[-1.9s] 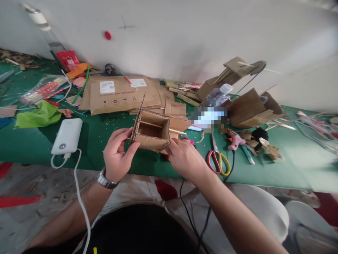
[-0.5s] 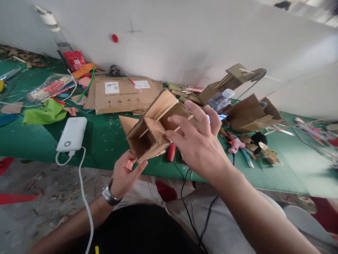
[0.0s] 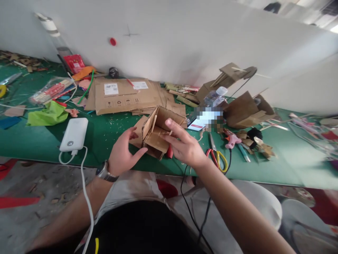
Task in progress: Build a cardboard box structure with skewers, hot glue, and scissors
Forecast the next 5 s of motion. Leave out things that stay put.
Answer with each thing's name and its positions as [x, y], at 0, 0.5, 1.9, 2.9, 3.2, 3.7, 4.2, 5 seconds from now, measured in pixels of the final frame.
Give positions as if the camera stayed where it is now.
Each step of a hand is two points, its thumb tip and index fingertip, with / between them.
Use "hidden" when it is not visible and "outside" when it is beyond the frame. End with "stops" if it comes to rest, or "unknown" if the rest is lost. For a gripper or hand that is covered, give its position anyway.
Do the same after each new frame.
small cardboard box with two skewers: [157, 139] [151, 141] [147, 136] [148, 135] [147, 134] [147, 133] [152, 134] [150, 135]
cardboard base with two walls: [157, 124] [144, 126] [141, 124] [141, 123] [141, 122] [141, 120] [145, 121] [144, 123]
left hand: [145, 147]/[138, 132] [138, 149]/[136, 147] [140, 143]/[135, 142] [141, 143]/[137, 137] [141, 143]/[138, 136] [148, 143]/[137, 135] [150, 147]/[143, 123] [152, 143]/[147, 130]
right hand: [171, 141]/[157, 136] [162, 151]/[158, 148] [156, 143]/[157, 139] [153, 149]/[158, 130] [154, 150]/[157, 127] [151, 151]/[161, 123] [154, 152]/[159, 121] [154, 154]/[162, 119]

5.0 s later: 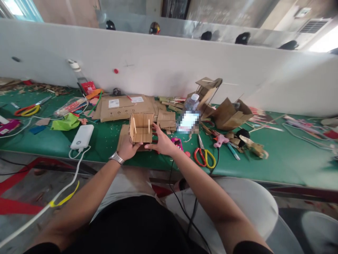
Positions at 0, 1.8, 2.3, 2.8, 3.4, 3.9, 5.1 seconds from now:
small cardboard box with two skewers: [142, 134] [136, 131] [119, 121] [133, 127] [132, 123] [148, 145] [146, 142]
cardboard base with two walls: [136, 124] [126, 114] [132, 127] [123, 111] [123, 104] [143, 121] [142, 121]
left hand: [143, 141]/[141, 132] [127, 131]/[129, 131] [103, 120]/[128, 118] unknown
right hand: [143, 147]/[151, 121] [157, 127]/[152, 124] [144, 135]/[151, 114] [141, 143]/[146, 116] [154, 137]/[148, 119] [162, 118]/[159, 110] [156, 118]/[159, 103]

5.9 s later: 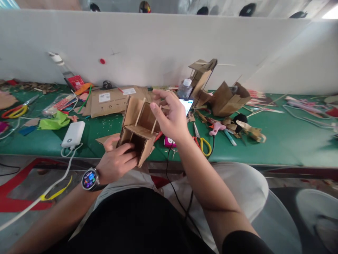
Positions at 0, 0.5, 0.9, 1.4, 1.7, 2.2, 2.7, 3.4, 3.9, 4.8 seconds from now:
small cardboard box with two skewers: [138, 140] [140, 138] [141, 139] [141, 139] [141, 139] [112, 120] [87, 103] [95, 110] [96, 109] [98, 113]
cardboard base with two walls: [136, 116] [140, 114] [142, 114] [142, 115] [141, 115] [116, 93] [118, 114] [124, 116] [125, 116] [103, 87]
left hand: [134, 154]/[137, 160] [136, 155]/[139, 158] [137, 155]/[140, 158] [136, 155]/[139, 159] [136, 155]/[140, 159] [123, 138]/[116, 138] [103, 128]/[98, 125] [119, 135]/[110, 133] [118, 134]/[112, 133] [113, 134]/[109, 131]
right hand: [150, 104]/[151, 93] [154, 110]/[147, 98] [151, 112]/[145, 101] [149, 113]/[144, 102] [150, 112]/[144, 104] [158, 104]/[156, 87] [144, 113]/[147, 102] [124, 135]/[124, 137] [124, 134]/[124, 137] [133, 128]/[130, 129]

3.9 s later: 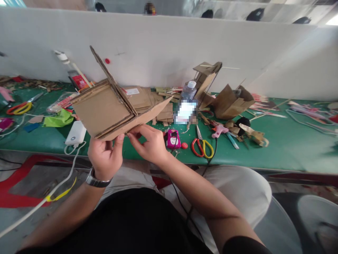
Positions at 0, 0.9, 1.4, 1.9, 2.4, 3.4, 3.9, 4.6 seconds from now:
small cardboard box with two skewers: [103, 109] [104, 113] [131, 131] [132, 131] [131, 131] [128, 131] [128, 130] [138, 131]
cardboard base with two walls: [130, 116] [109, 87] [125, 118] [126, 118] [125, 118] [119, 123] [118, 122] [130, 120]
left hand: [124, 134]/[117, 132] [117, 133]/[113, 130] [132, 149]/[136, 141] [136, 152]/[138, 143] [136, 152]/[137, 142] [136, 152]/[138, 142] [136, 152]/[138, 143] [148, 153]/[145, 142]
right hand: [130, 134]/[130, 137] [138, 129]/[135, 129] [142, 124]/[143, 114] [138, 128]/[141, 115] [139, 128]/[141, 116] [124, 115]/[116, 112] [128, 114]/[116, 106] [152, 139]/[142, 131]

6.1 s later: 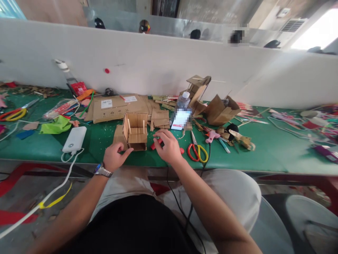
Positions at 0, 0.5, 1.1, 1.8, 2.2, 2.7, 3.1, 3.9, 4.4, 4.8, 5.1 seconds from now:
small cardboard box with two skewers: [137, 137] [137, 136] [138, 136] [151, 132] [158, 129] [159, 128] [156, 132] [139, 137] [138, 137] [137, 137] [134, 136]
left hand: [130, 148]/[121, 153] [134, 150]/[124, 153] [135, 150]/[124, 153] [129, 150]/[123, 156] [128, 145]/[122, 147] [130, 145]/[125, 153] [131, 147]/[125, 154] [130, 152]/[128, 155] [134, 152]/[128, 151] [131, 148]/[126, 141] [129, 145]/[125, 143]
right hand: [155, 139]/[152, 138] [143, 143]/[142, 136] [147, 141]/[145, 139] [163, 130]/[166, 130] [171, 128]/[174, 127] [172, 131]/[175, 128] [167, 135]/[169, 133] [148, 141]/[148, 143] [146, 143]/[146, 143] [144, 144]/[145, 143] [142, 148]/[139, 142]

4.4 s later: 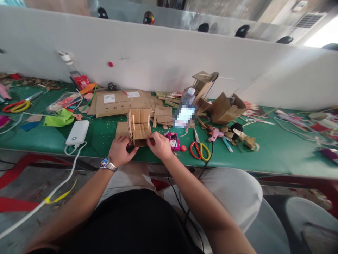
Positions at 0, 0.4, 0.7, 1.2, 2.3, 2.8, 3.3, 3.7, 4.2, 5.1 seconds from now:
small cardboard box with two skewers: [141, 133] [140, 132] [136, 132] [132, 132] [129, 133] [124, 132] [131, 132] stops
cardboard base with two walls: [134, 121] [133, 120] [131, 119] [126, 119] [121, 119] [107, 122] [125, 119] stops
pink hot glue gun: [215, 133] [215, 133] [215, 133] [215, 133] hidden [232, 125] [208, 127] [181, 133] [177, 135] [169, 139]
small cardboard scrap: hidden hidden hidden hidden hidden hidden hidden [152, 138] [137, 146] [141, 144]
left hand: [136, 147]/[130, 147] [133, 143]/[129, 136] [131, 140]/[128, 138] [127, 140]/[123, 140] [126, 140]/[120, 141] [123, 140]/[122, 136] [128, 140]/[119, 142] [136, 156]/[136, 152] [137, 148]/[137, 154] [139, 147]/[143, 148]
right hand: [149, 139]/[149, 139] [147, 140]/[147, 139] [145, 144]/[142, 137] [142, 147]/[139, 138] unknown

